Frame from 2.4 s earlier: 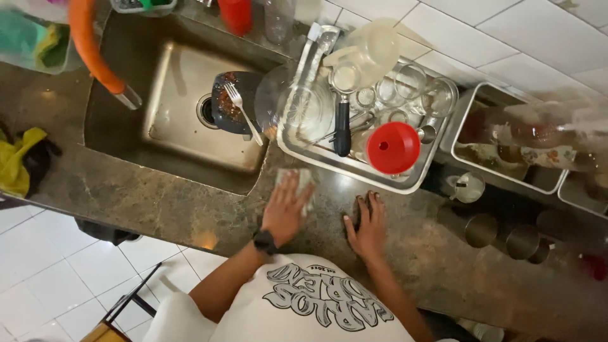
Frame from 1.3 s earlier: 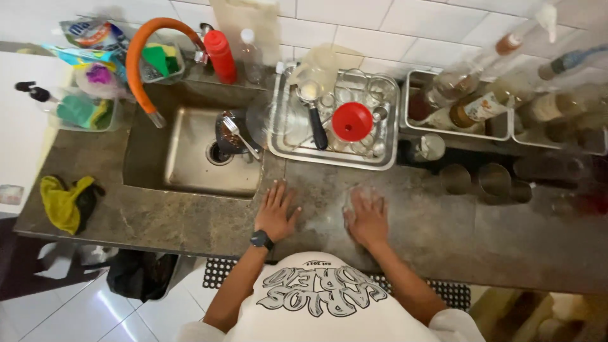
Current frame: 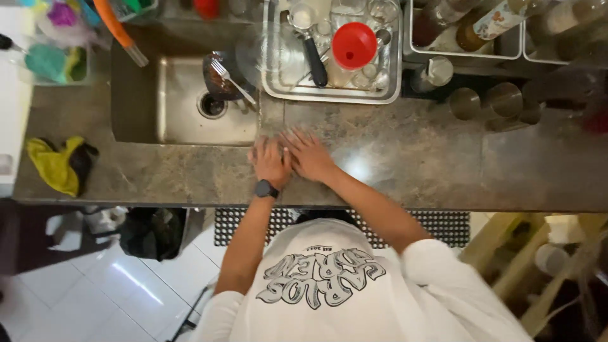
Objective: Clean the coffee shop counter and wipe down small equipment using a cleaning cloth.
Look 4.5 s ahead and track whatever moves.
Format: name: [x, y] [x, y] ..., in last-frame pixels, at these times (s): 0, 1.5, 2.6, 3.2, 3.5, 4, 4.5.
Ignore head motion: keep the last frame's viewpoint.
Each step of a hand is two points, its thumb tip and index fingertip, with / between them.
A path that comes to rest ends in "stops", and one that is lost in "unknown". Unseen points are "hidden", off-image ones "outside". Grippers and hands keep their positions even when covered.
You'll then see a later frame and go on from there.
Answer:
grey checked cleaning cloth: [297, 150] [345, 173] [459, 186] [520, 182] [453, 199] [466, 185] [502, 182]
left hand: [288, 148]/[278, 139] [297, 151]/[285, 134] [371, 170]/[362, 142] [372, 168]/[364, 144] [369, 168]/[361, 143] [367, 166]/[355, 140] [368, 167]/[357, 141]
right hand: [288, 159]/[281, 136] [334, 179]/[330, 157] [441, 183]/[460, 172] [499, 177]/[525, 165] [434, 210]/[437, 186] [444, 188]/[457, 169] [478, 175]/[503, 161]

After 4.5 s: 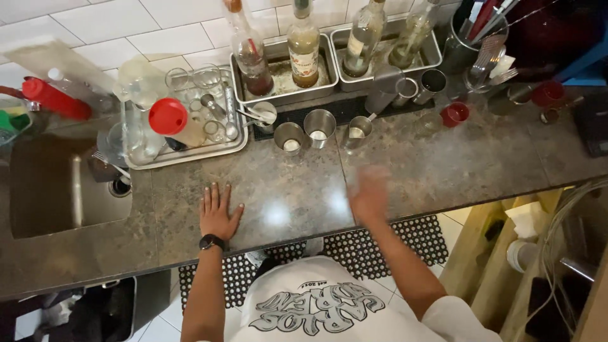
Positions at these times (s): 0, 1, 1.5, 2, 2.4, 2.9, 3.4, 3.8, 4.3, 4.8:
grey checked cleaning cloth: [370, 184] [371, 183] [321, 203] [274, 212] [264, 207] [257, 202] [276, 210] [344, 206] [239, 235] [346, 196]
left hand: [244, 207]/[228, 185] [242, 208]/[227, 187] [238, 207]/[223, 185] [234, 208]/[219, 186] [235, 211]/[221, 190] [232, 210]/[221, 191] [227, 213]/[219, 194] [229, 214]/[220, 194] [226, 212]/[218, 193] [231, 212]/[220, 194]
right hand: [348, 184]/[362, 165] [354, 188]/[357, 166] [309, 205]/[313, 182] [270, 230]/[269, 202] [263, 216]/[256, 195] [252, 204]/[252, 184] [272, 213]/[274, 194] [338, 201]/[348, 187] [240, 245]/[230, 225] [334, 188]/[349, 175]

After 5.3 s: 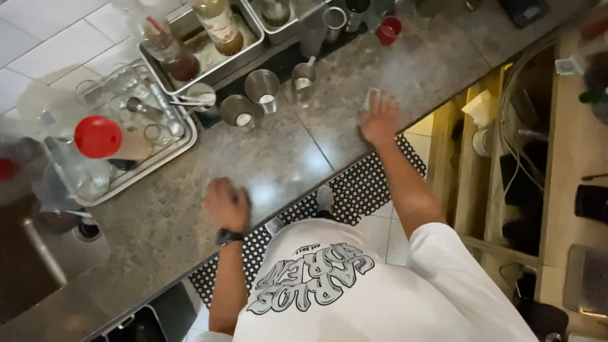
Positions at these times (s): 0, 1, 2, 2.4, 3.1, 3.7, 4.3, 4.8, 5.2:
grey checked cleaning cloth: [379, 106] [384, 116] [394, 98] [417, 90] [421, 75] [421, 75] [366, 101] [384, 107] [357, 116]
left hand: [244, 187]/[229, 177] [313, 170]/[303, 152] [314, 167]/[304, 149] [313, 169]/[303, 150] [313, 166]/[304, 147] [301, 160]/[281, 145] [253, 115]/[221, 116] [287, 141]/[263, 130] [296, 143]/[279, 130]
right hand: [362, 112]/[374, 90] [375, 120]/[359, 104] [374, 100]/[381, 83] [396, 93]/[398, 74] [306, 93]/[320, 68] [365, 86]/[380, 67] [346, 129]/[350, 105] [369, 122]/[367, 100] [335, 127]/[340, 115]

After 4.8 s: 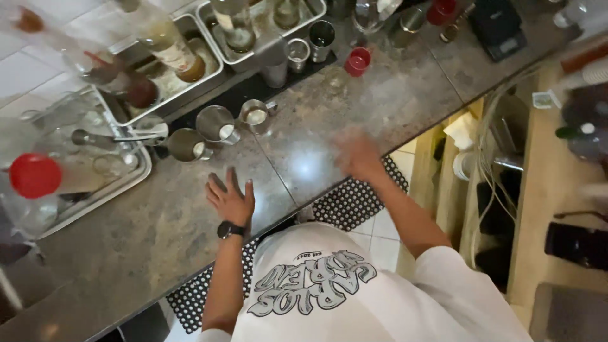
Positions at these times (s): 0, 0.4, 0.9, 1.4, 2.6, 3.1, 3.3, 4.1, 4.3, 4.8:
grey checked cleaning cloth: [351, 149] [322, 158] [373, 128] [342, 159] [406, 105] [410, 104] [408, 104] [407, 103] [406, 104] [389, 135]
small clear glass: [335, 82] [335, 82] [335, 82] [335, 82] [337, 90] [332, 89] [330, 89] [351, 72] [353, 67] [353, 67]
small red cup: [357, 62] [357, 62] [357, 62] [357, 62] [357, 62] [364, 68] [375, 66] [378, 61] stops
left hand: [250, 181]/[226, 169] [258, 185]/[242, 169] [257, 186]/[241, 169] [257, 186]/[242, 168] [355, 101]/[325, 77] [366, 84]/[357, 59] [376, 82]/[366, 54] [357, 88]/[341, 61] [358, 92]/[340, 61] [328, 167]/[313, 144]
right hand: [337, 161]/[336, 139] [301, 167]/[308, 153] [357, 125]/[367, 107] [329, 168]/[338, 163] [388, 114]/[392, 93] [390, 112]/[392, 93] [388, 113]/[391, 94] [387, 114]/[390, 94] [387, 115]/[393, 93] [368, 152]/[364, 129]

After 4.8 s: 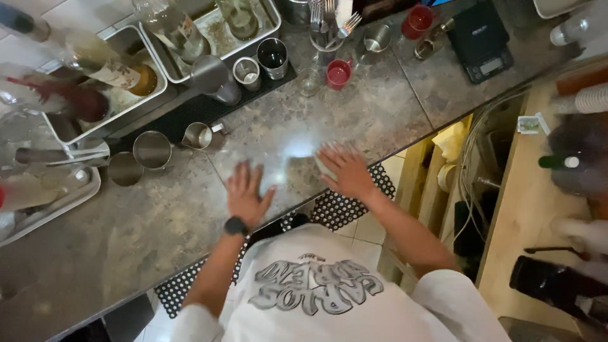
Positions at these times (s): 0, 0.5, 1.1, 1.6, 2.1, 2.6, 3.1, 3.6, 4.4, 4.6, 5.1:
grey checked cleaning cloth: [339, 162] [302, 174] [261, 181] [263, 182] [274, 167] [307, 157] [288, 187] [259, 195] [314, 188] [368, 142] [327, 175]
left hand: [276, 189]/[262, 165] [242, 194]/[227, 175] [225, 202]/[208, 184] [204, 215]/[192, 200] [203, 215]/[189, 200] [202, 215]/[188, 200] [196, 213]/[188, 202] [231, 198]/[217, 179] [231, 198]/[221, 177] stops
right hand: [320, 176]/[316, 152] [284, 189]/[286, 163] [250, 193]/[239, 173] [247, 189]/[252, 165] [255, 168]/[267, 144] [290, 158]/[307, 138] [269, 194]/[271, 170] [245, 205]/[236, 183] [298, 192]/[296, 170] [348, 140]/[367, 120] [305, 179]/[307, 157]

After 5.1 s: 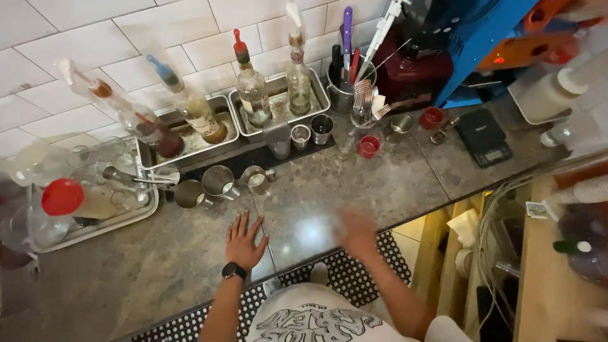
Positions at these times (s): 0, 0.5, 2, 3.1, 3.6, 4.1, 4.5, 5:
grey checked cleaning cloth: [354, 225] [341, 223] [336, 211] [335, 220] [300, 238] [283, 225] [277, 227] [292, 237]
left hand: [268, 236]/[263, 217] [267, 238]/[262, 219] [263, 239]/[258, 219] [260, 235]/[256, 217] [258, 236]/[251, 218] [254, 236]/[244, 220] [237, 235]/[228, 224] [237, 239]/[227, 221]
right hand: [335, 227]/[338, 208] [325, 227]/[328, 206] [323, 211]/[339, 194] [316, 226]/[334, 203] [283, 250]/[290, 223] [262, 236]/[272, 208] [262, 241]/[261, 217] [276, 242]/[281, 222]

